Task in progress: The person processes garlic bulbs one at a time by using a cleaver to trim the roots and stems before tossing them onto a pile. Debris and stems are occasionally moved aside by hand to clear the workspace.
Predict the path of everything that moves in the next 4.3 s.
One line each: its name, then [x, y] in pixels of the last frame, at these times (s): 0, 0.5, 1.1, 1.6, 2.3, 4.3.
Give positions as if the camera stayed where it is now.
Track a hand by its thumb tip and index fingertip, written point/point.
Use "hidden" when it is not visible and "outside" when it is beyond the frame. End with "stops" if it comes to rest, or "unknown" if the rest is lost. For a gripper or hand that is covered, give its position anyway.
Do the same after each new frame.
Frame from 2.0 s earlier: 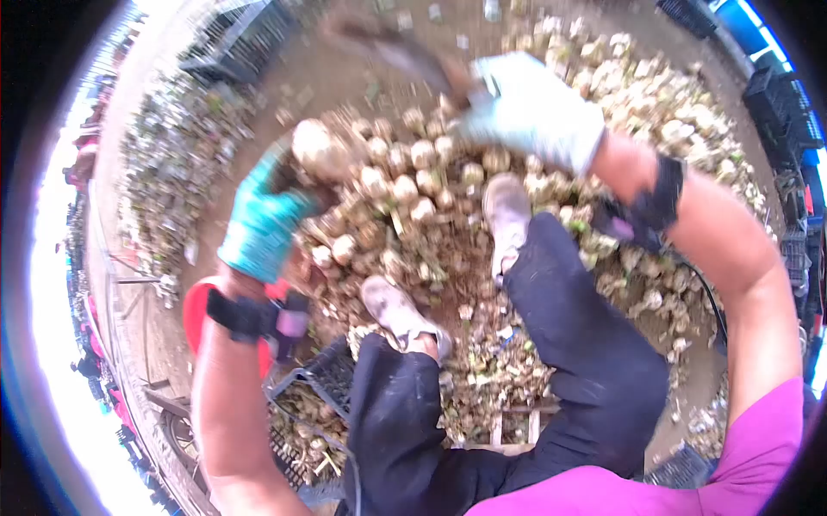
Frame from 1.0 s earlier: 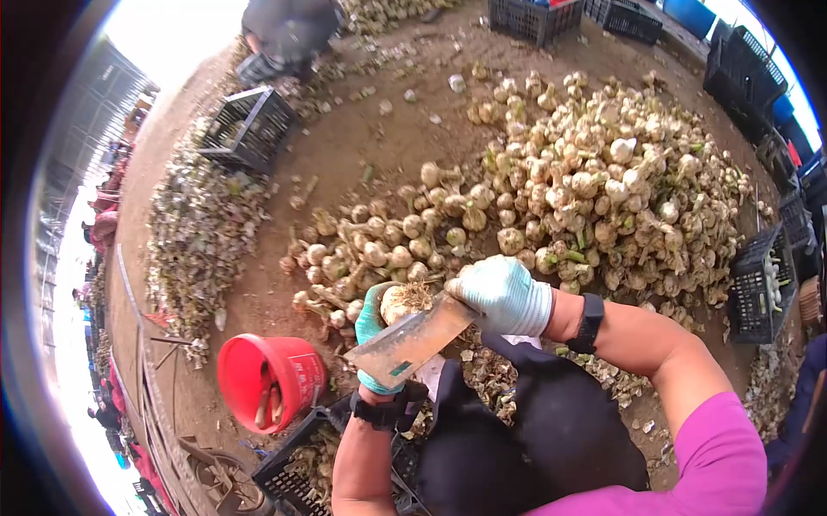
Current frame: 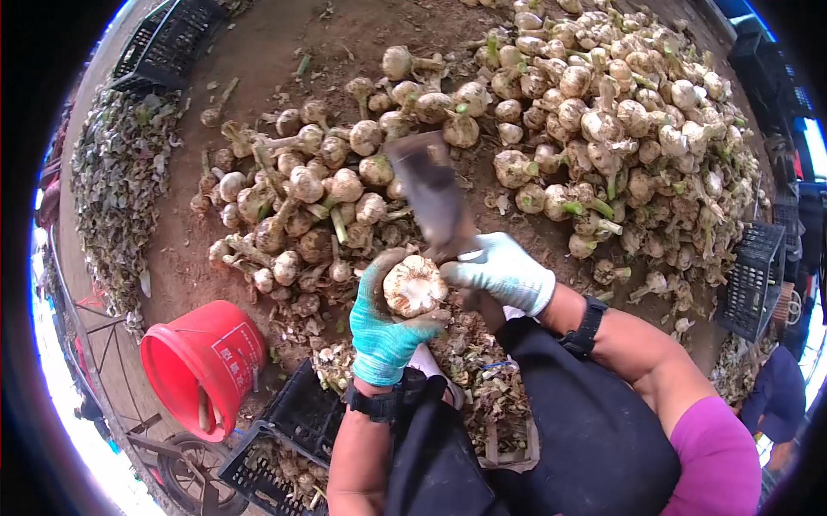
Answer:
metal cleaver: [433, 191] [385, 270] [378, 257] [373, 297] hidden [429, 221]
garlic bulb: [415, 286] [413, 297] [364, 277] [376, 257] [616, 125] hidden
left hand: [444, 320]/[399, 254] [398, 280]/[404, 260] [337, 268]/[353, 253] [382, 271]/[385, 244] [493, 235]/[466, 160] [432, 304]/[438, 283]
right hand: [443, 279]/[442, 269] [437, 306]/[420, 270] [436, 279]/[435, 250] [441, 280]/[428, 252] [490, 232]/[503, 214] [488, 243]/[488, 238]

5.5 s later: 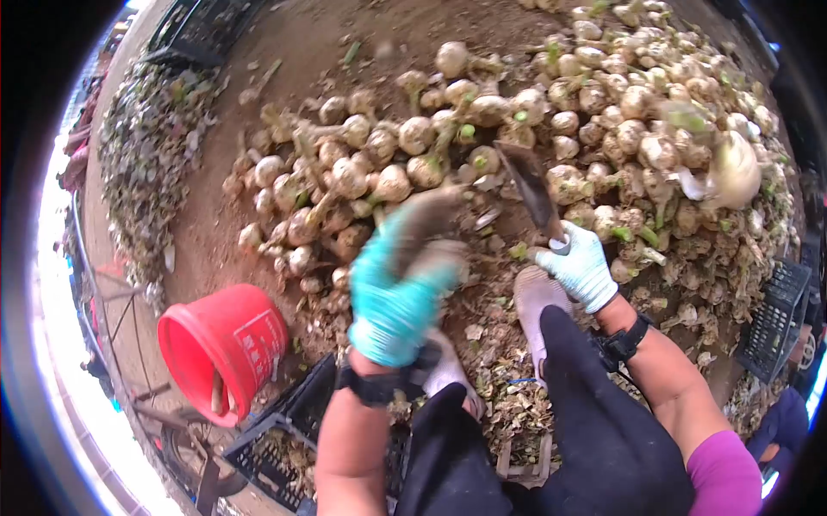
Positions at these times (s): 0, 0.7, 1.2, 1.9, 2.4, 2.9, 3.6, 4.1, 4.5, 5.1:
metal cleaver: [530, 187] [532, 254] [426, 328] [525, 180] [471, 215] [532, 218] [502, 214] [443, 317] [422, 339] [491, 202]
garlic bulb: [353, 240] [392, 277] [440, 285] [460, 310] [458, 306] [419, 309] hidden hidden hidden hidden
garlic bulb: hidden hidden [400, 238] [400, 238] [400, 238] [400, 238] [417, 250] [444, 278] [446, 288] [470, 298]
left hand: [457, 258]/[439, 199] [393, 290]/[379, 266] [403, 277]/[432, 263] [488, 342]/[463, 272] [432, 289]/[443, 259] [434, 301]/[420, 280] [433, 264]/[419, 240] [441, 282]/[438, 248] [445, 295]/[440, 265] [498, 328]/[470, 264]
right hand: [533, 253]/[545, 239] [521, 269]/[526, 254] [501, 310]/[500, 298] [526, 252]/[532, 242] [488, 324]/[476, 281] [535, 254]/[543, 239] [521, 266]/[531, 246] [511, 309]/[507, 293] [499, 319]/[492, 303] [496, 289]/[496, 281]

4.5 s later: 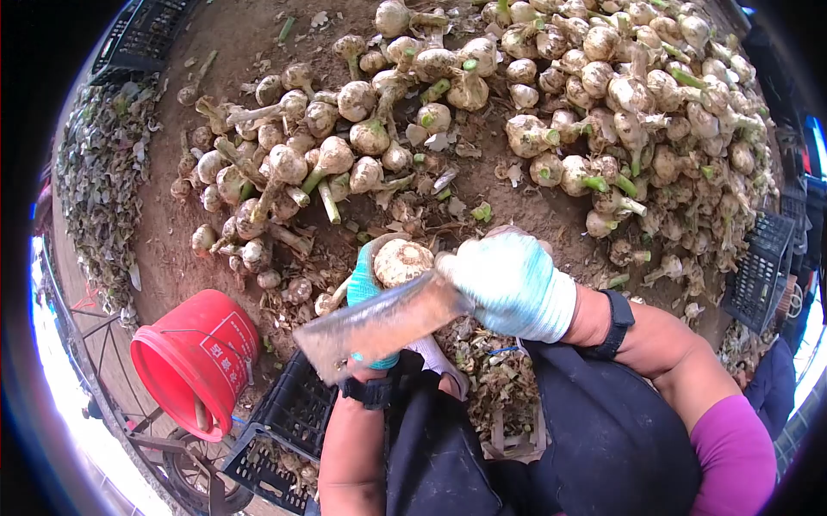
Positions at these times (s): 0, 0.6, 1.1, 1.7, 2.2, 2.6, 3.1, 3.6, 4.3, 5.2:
metal cleaver: [381, 325] [440, 158] [400, 269] [480, 166] [393, 293] [387, 194] [399, 240] [403, 337] [499, 163] [466, 183]
garlic bulb: [402, 263] [429, 272] [412, 249] hidden hidden hidden hidden hidden hidden hidden
garlic bulb: [326, 306] [326, 306] [326, 306] [347, 294] [378, 276] [405, 267] [401, 264] [423, 269] hidden hidden
small garlic bulb: hidden hidden hidden hidden hidden [355, 287] [355, 287] [355, 287] hidden [270, 461]
left hand: [402, 271]/[393, 237] [465, 303]/[425, 233] [436, 283]/[426, 263] [349, 295]/[336, 267] [406, 310]/[406, 288] [426, 291]/[408, 252] [425, 288]/[397, 244] [427, 288]/[417, 250] [371, 288]/[378, 261] [297, 318]/[268, 308]
right hand: [466, 292]/[455, 274] [456, 258]/[457, 248] [475, 270]/[467, 235] [496, 232]/[506, 213] [455, 268]/[445, 259] [429, 277]/[435, 254] [460, 267]/[464, 243] [476, 290]/[467, 271] [512, 225]/[524, 210] [484, 239]/[495, 217]

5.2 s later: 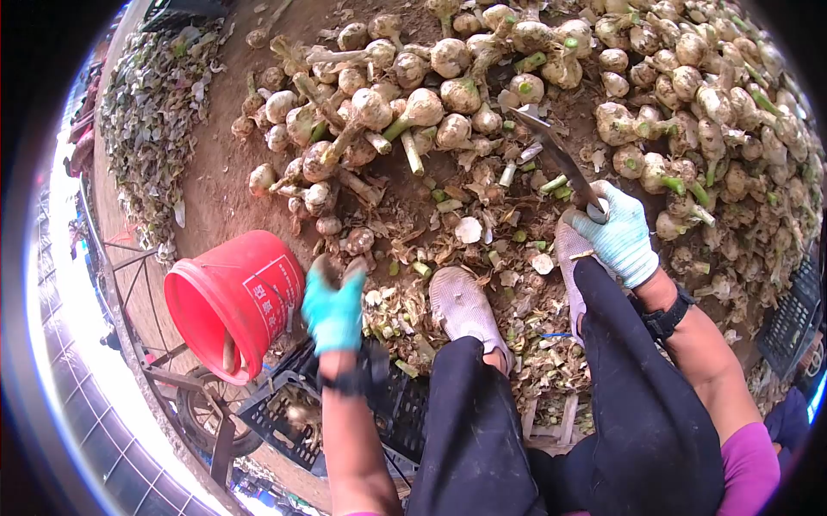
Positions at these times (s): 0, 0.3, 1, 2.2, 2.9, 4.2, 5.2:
metal cleaver: [558, 157] [528, 161] [494, 255] [574, 147] [559, 149] [554, 117] [592, 129]
garlic bulb: [359, 240] [388, 229] [511, 230] [729, 201] hidden hidden hidden
garlic bulb: [371, 110] [371, 110] [371, 110] [371, 110] [412, 154] [532, 227] hidden
long-stemmed garlic bulb: [319, 160] [319, 160] [319, 160] [319, 160] [360, 160] [411, 151] [423, 187]
left hand: [358, 267]/[326, 254] [407, 233]/[382, 217] [543, 268]/[511, 221] [586, 262]/[569, 151] [437, 167]/[401, 135] [559, 266]/[494, 180] [411, 164]/[368, 122]
right hand: [568, 216]/[581, 196] [553, 219]/[563, 200] [564, 236]/[561, 222] [587, 203]/[598, 189] [570, 210]/[584, 193] [561, 233]/[553, 218] [597, 195]/[609, 184]

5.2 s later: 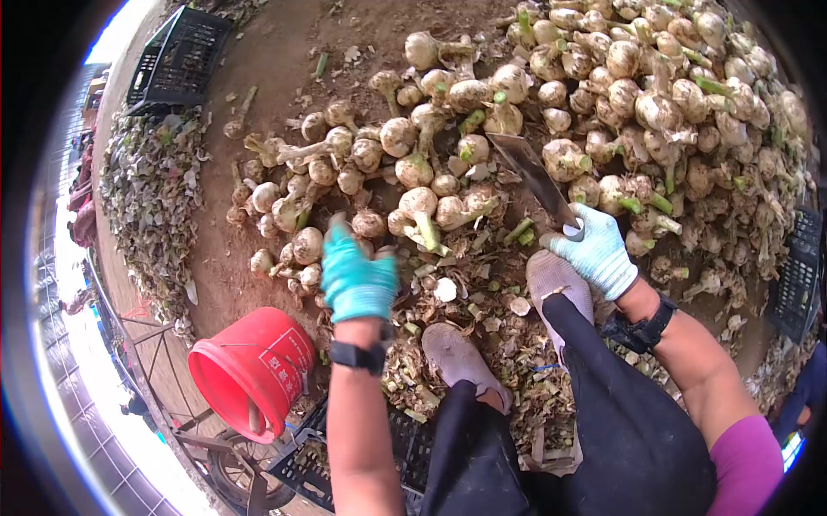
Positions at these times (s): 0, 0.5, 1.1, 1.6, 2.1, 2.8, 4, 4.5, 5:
metal cleaver: [532, 178] [427, 283] [432, 350] [528, 164] [450, 336] [489, 209] [442, 315] [533, 189] [508, 167]
long-stemmed garlic bulb: [392, 263] [400, 267] [443, 297] [476, 319] [463, 285] [497, 366] [469, 359] hidden hidden
garlic bulb: [308, 245] [308, 245] [308, 245] [308, 245] [308, 245] [308, 245] [308, 245] [308, 245] [326, 252]
left hand: [378, 246]/[335, 216] [410, 302]/[401, 277] [431, 301]/[430, 271] [513, 353]/[485, 278] [471, 297]/[447, 252] [481, 349]/[504, 315] [473, 346]/[455, 298] [386, 203]/[343, 168] [339, 262]/[311, 249]
right hand: [545, 241]/[558, 226] [497, 288]/[501, 273] [503, 316]/[493, 298] [558, 218]/[563, 209] [525, 307]/[522, 294] [541, 236]/[543, 230] [521, 294]/[509, 279] [547, 254]/[552, 233] [514, 236]/[521, 217]

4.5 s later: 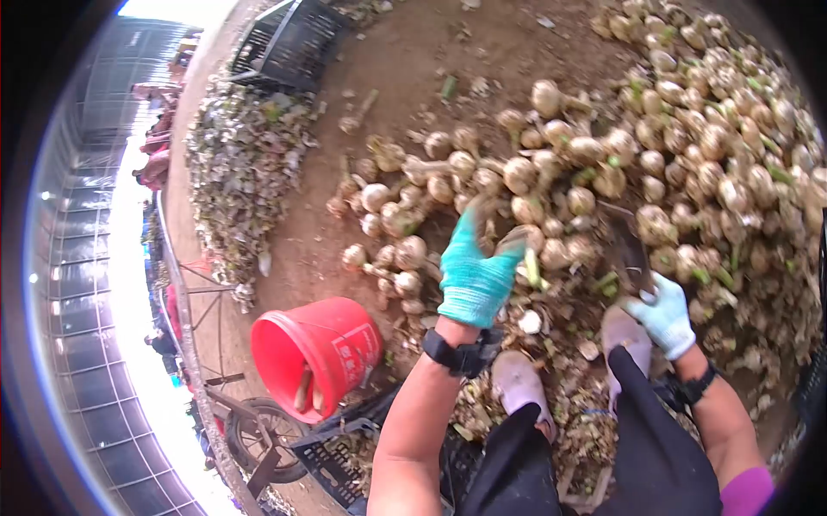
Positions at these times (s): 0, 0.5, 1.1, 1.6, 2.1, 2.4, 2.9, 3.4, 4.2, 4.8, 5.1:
metal cleaver: [627, 248] [613, 226] [531, 347] [536, 349] [530, 367] [534, 363] [587, 254] [533, 343] [621, 229] [534, 357] [530, 357]
garlic bulb: [411, 252] [428, 263] [554, 311] [543, 322] [558, 324] [550, 329] [572, 344] [530, 320] hidden hidden hidden
garlic bulb: [478, 247] [478, 247] [478, 247] [478, 247] [478, 247] [478, 247] [478, 247] [478, 247] [479, 242] [545, 309] [533, 318]
left hand: [525, 236]/[484, 196] [437, 275]/[413, 256] [529, 320]/[540, 296] [541, 371]/[543, 335] [564, 333]/[550, 292] [521, 333]/[541, 311] [569, 349]/[537, 294] [524, 343]/[526, 329] [493, 238]/[477, 237] [541, 302]/[543, 282] [515, 321]/[522, 300]
right hand: [627, 306]/[635, 289] [608, 285]/[615, 270] [598, 344]/[599, 331] [598, 328]/[598, 320] [595, 358]/[595, 340] [595, 341]/[595, 325] [589, 347]/[587, 335] [593, 328]/[585, 311] [627, 287]/[636, 270] [601, 342]/[595, 318] [590, 338]/[588, 321]

